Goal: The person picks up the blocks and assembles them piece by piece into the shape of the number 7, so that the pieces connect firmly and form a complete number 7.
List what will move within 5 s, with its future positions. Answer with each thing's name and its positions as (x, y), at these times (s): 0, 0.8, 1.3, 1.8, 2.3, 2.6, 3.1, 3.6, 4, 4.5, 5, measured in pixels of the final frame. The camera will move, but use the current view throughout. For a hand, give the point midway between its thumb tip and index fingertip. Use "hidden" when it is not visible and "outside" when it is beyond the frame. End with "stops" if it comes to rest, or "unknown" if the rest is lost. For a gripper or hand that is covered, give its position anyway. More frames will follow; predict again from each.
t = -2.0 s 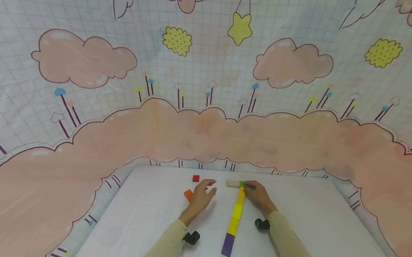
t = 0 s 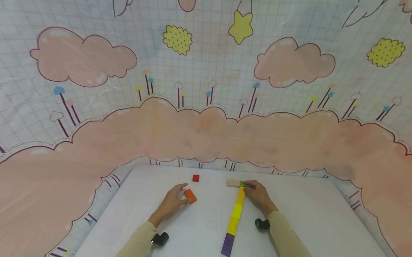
orange rectangular block: (190, 196) (190, 197) (191, 199) (190, 200) (190, 199) (191, 197) (194, 195) (198, 191) (201, 188) (205, 185) (210, 183)
left hand: (185, 193) (185, 195) (185, 199) (183, 200) (183, 199) (184, 197) (187, 195) (191, 191) (194, 188) (198, 185) (203, 183)

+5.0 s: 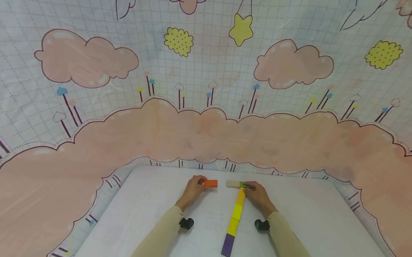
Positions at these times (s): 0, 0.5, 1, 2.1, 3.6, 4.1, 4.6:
orange rectangular block: (210, 183) (216, 183) (218, 182) stops
left hand: (204, 184) (209, 184) (211, 183) (212, 183) (211, 182) (209, 183) (205, 179)

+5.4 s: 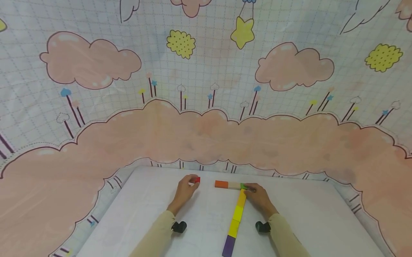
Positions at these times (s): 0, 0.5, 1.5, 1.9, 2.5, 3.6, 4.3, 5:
small red cube: (197, 180) (197, 180) (197, 180) (197, 180) (196, 181) (199, 181) (204, 181) (207, 182)

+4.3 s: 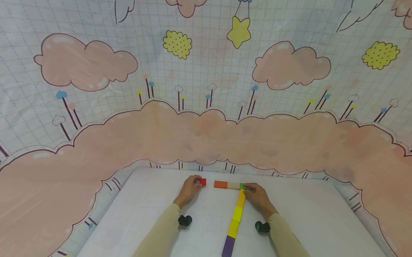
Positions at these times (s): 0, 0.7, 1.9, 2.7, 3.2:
left hand: (197, 182) (201, 182) (202, 184) (204, 183) (206, 183)

